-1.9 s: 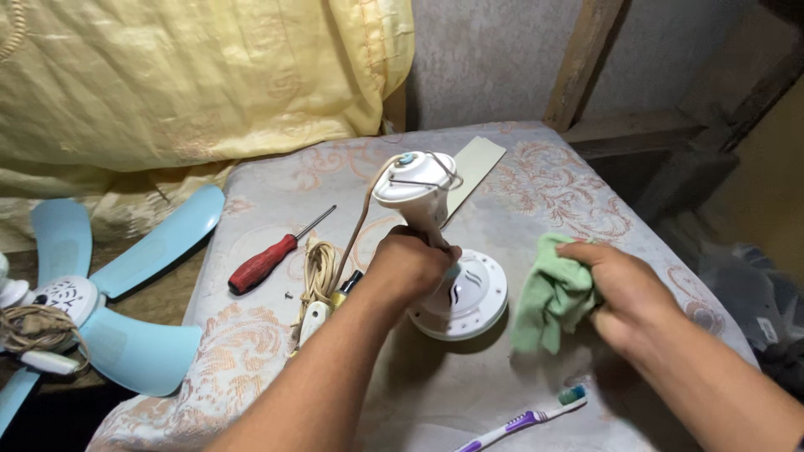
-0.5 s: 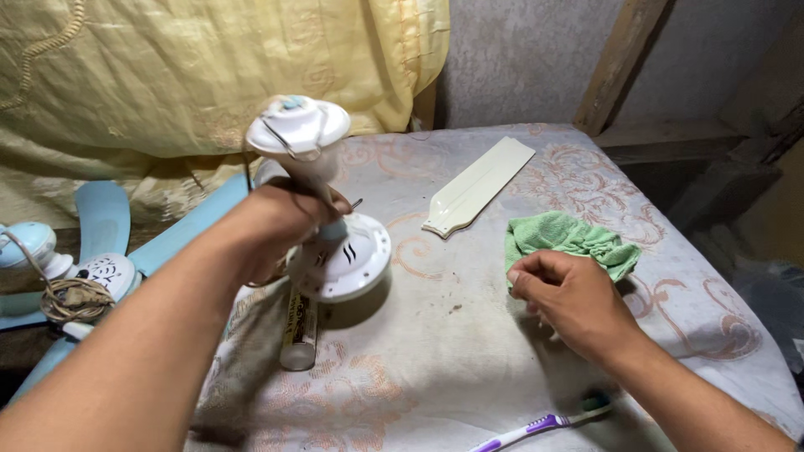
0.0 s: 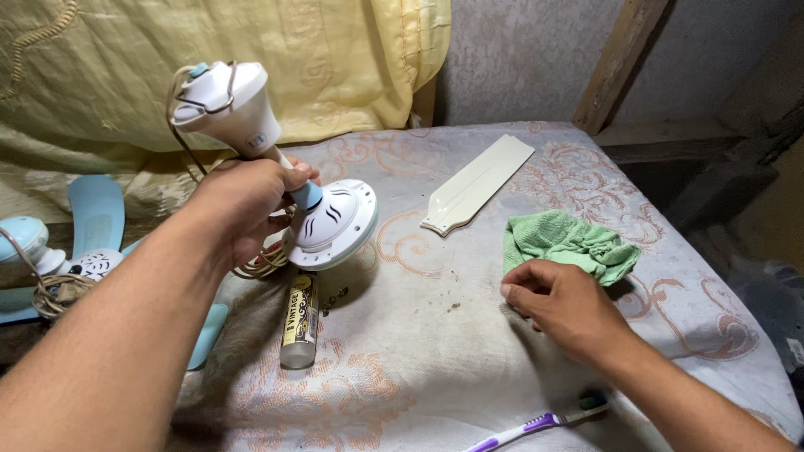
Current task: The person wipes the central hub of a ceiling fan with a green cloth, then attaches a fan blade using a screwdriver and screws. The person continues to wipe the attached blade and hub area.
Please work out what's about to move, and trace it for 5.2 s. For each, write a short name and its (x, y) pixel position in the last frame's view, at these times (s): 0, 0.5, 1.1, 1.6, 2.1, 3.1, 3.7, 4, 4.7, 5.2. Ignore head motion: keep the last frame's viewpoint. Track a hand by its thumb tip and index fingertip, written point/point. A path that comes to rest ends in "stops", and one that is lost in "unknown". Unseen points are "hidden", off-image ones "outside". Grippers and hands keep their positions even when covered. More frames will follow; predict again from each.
white ceiling fan motor with stem: (284, 176) (271, 186) (292, 191) (316, 193) (357, 210) (373, 242) (362, 243) stops
white fan blade: (477, 185) (477, 185) (477, 185) (477, 185) (477, 185) (477, 185) (477, 185) (476, 184) (465, 145) (640, 177)
left hand: (304, 169)/(316, 171) (297, 181)/(298, 183) (313, 182)/(315, 180) (332, 186)/(336, 186) (374, 209)/(377, 213) (396, 234)/(377, 225) (375, 240)/(379, 244) stops
right hand: (505, 291)/(509, 294) (376, 320)/(380, 282) (322, 309)/(332, 302) (390, 270)/(376, 269) (447, 254)/(450, 256) (473, 255)/(480, 241) (451, 215)/(454, 236) (461, 219)/(455, 229) (474, 219)/(472, 213) (525, 218)/(522, 229)

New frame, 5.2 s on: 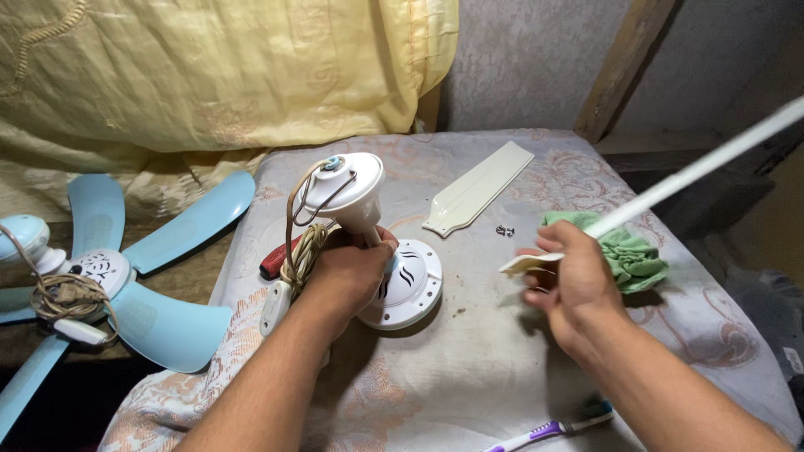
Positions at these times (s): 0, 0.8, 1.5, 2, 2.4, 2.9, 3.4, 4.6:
white ceiling fan motor with stem: (376, 245) (381, 248) (378, 246) (383, 246) (386, 245) (393, 244) (393, 250) (403, 247)
green cloth: (621, 254) (580, 201) (592, 200) stops
white fan blade: (660, 191) (659, 190) (631, 220) (574, 302) (558, 290) (568, 288) (560, 288) (574, 293)
left hand: (392, 244)/(395, 251) (397, 248)/(397, 253) (397, 245)/(399, 249) (402, 248)/(391, 249) (398, 247)/(393, 256) (401, 251)/(400, 253) (415, 251)/(399, 268) (408, 257)/(405, 264)
right hand: (544, 229)/(538, 240) (603, 202)/(595, 209) (532, 245)/(527, 253) (494, 289)/(488, 294) (480, 280)/(486, 312) (454, 276)/(469, 303) (446, 305)/(451, 263) (481, 265)/(482, 252)

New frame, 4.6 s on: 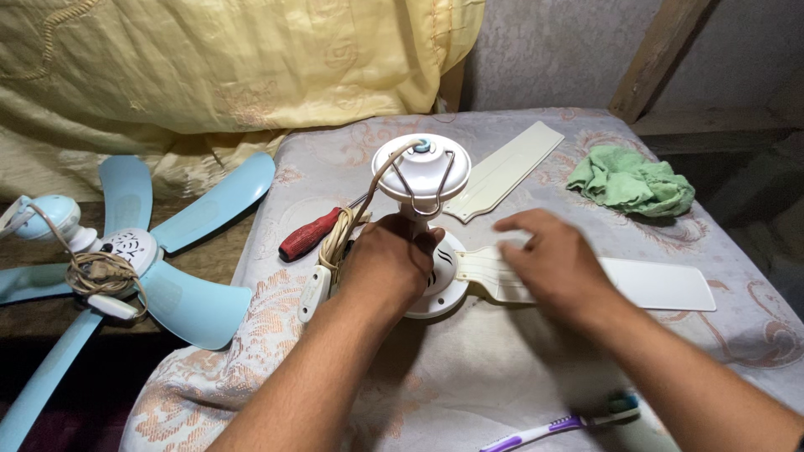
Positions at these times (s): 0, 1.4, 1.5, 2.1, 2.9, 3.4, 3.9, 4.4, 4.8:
left hand: (425, 240)/(422, 248) (426, 244)/(422, 249) (424, 247)/(421, 249) (426, 249)/(421, 250) (427, 258)/(414, 256) (424, 250)/(413, 254) (425, 254)/(423, 246) (427, 254)/(418, 248) (437, 242)/(424, 253)
right hand: (501, 250)/(502, 237) (474, 256)/(475, 254) (469, 259)/(471, 257) (462, 255)/(471, 255) (462, 257)/(473, 260) (468, 255)/(464, 248) (462, 261)/(474, 263) (462, 261)/(461, 260) (462, 260)/(469, 261)

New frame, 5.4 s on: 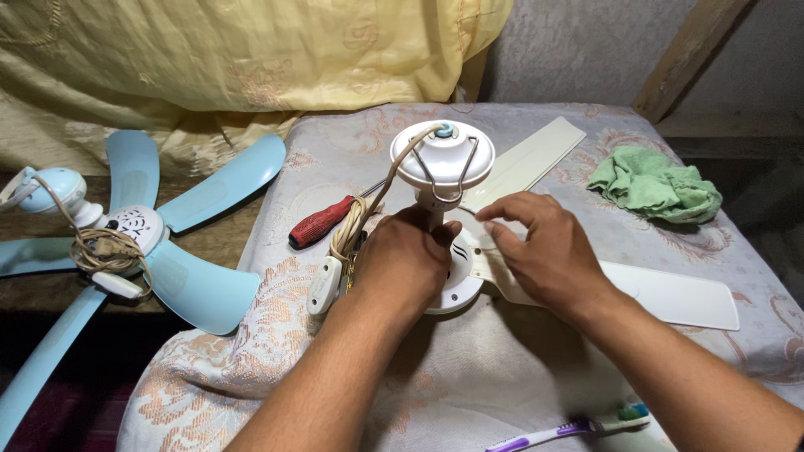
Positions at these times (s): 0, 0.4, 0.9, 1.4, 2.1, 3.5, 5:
red-handled screwdriver: (338, 212) (338, 212) (338, 212) (338, 212) (332, 207) (561, 111) (512, 169)
left hand: (441, 241)/(434, 241) (447, 238)/(434, 250) (450, 251)/(430, 254) (259, 155)/(262, 187) (322, 221)/(299, 226) (655, 33)/(566, 58) (534, 128)/(504, 140)
right hand: (495, 228)/(484, 225) (516, 217)/(495, 214) (501, 224)/(494, 217) (510, 207)/(496, 204) (511, 203)/(503, 197) (549, 147)/(527, 143) (498, 191)/(490, 197)

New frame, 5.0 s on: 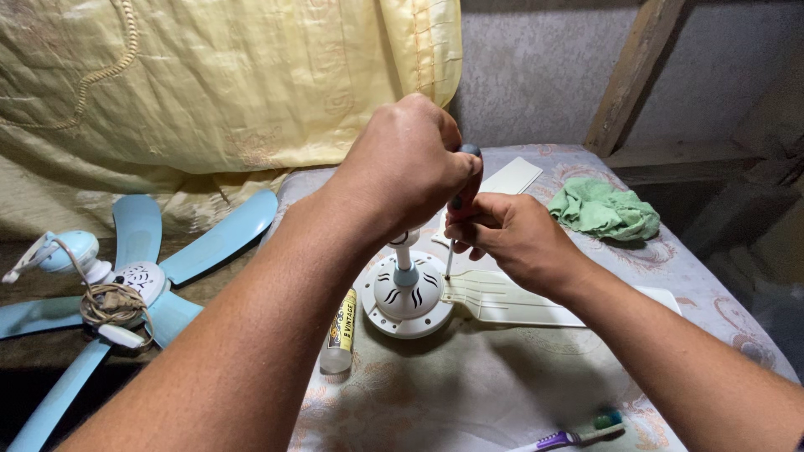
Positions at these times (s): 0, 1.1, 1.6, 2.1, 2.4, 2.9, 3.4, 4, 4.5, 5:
left hand: (464, 171)/(445, 182) (484, 165)/(461, 169) (482, 169)/(456, 180) (485, 171)/(458, 181) (478, 175)/(458, 190) (487, 174)/(462, 191) (491, 168)/(463, 189) (484, 173)/(466, 182) (486, 170)/(470, 188) (493, 174)/(467, 191)
right hand: (451, 224)/(446, 230) (450, 228)/(450, 218) (447, 223)/(444, 200) (448, 222)/(449, 204) (457, 214)/(449, 199) (479, 221)/(456, 194) (464, 218)/(460, 207) (466, 222)/(453, 202) (467, 216)/(455, 200) (462, 216)/(454, 202)

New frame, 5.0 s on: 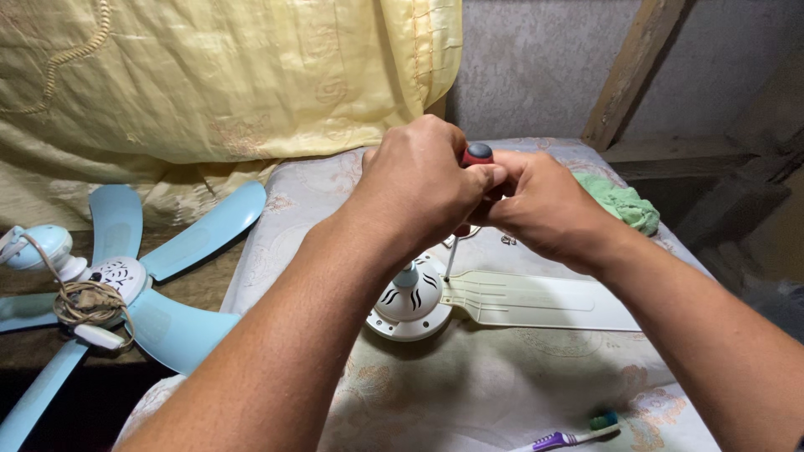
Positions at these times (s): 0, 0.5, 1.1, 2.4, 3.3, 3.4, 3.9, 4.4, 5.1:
red-handled screwdriver: (466, 208) (470, 206) (463, 207) (460, 202) (458, 200) (460, 201) (454, 200) (469, 169) (472, 176)
left hand: (498, 168)/(470, 186) (498, 168)/(475, 187) (491, 163)/(472, 189) (668, 258)/(650, 244) (669, 277)/(612, 252) (673, 283)/(611, 256) (681, 225)/(640, 215) (508, 151)/(462, 156) (477, 158)/(459, 142)
right hand: (463, 212)/(455, 197) (459, 204)/(454, 195) (464, 213)/(452, 198) (448, 199)/(446, 189) (447, 201)/(444, 190) (447, 200)/(445, 190) (447, 204)/(448, 191) (473, 201)/(467, 210) (456, 209)/(462, 195)

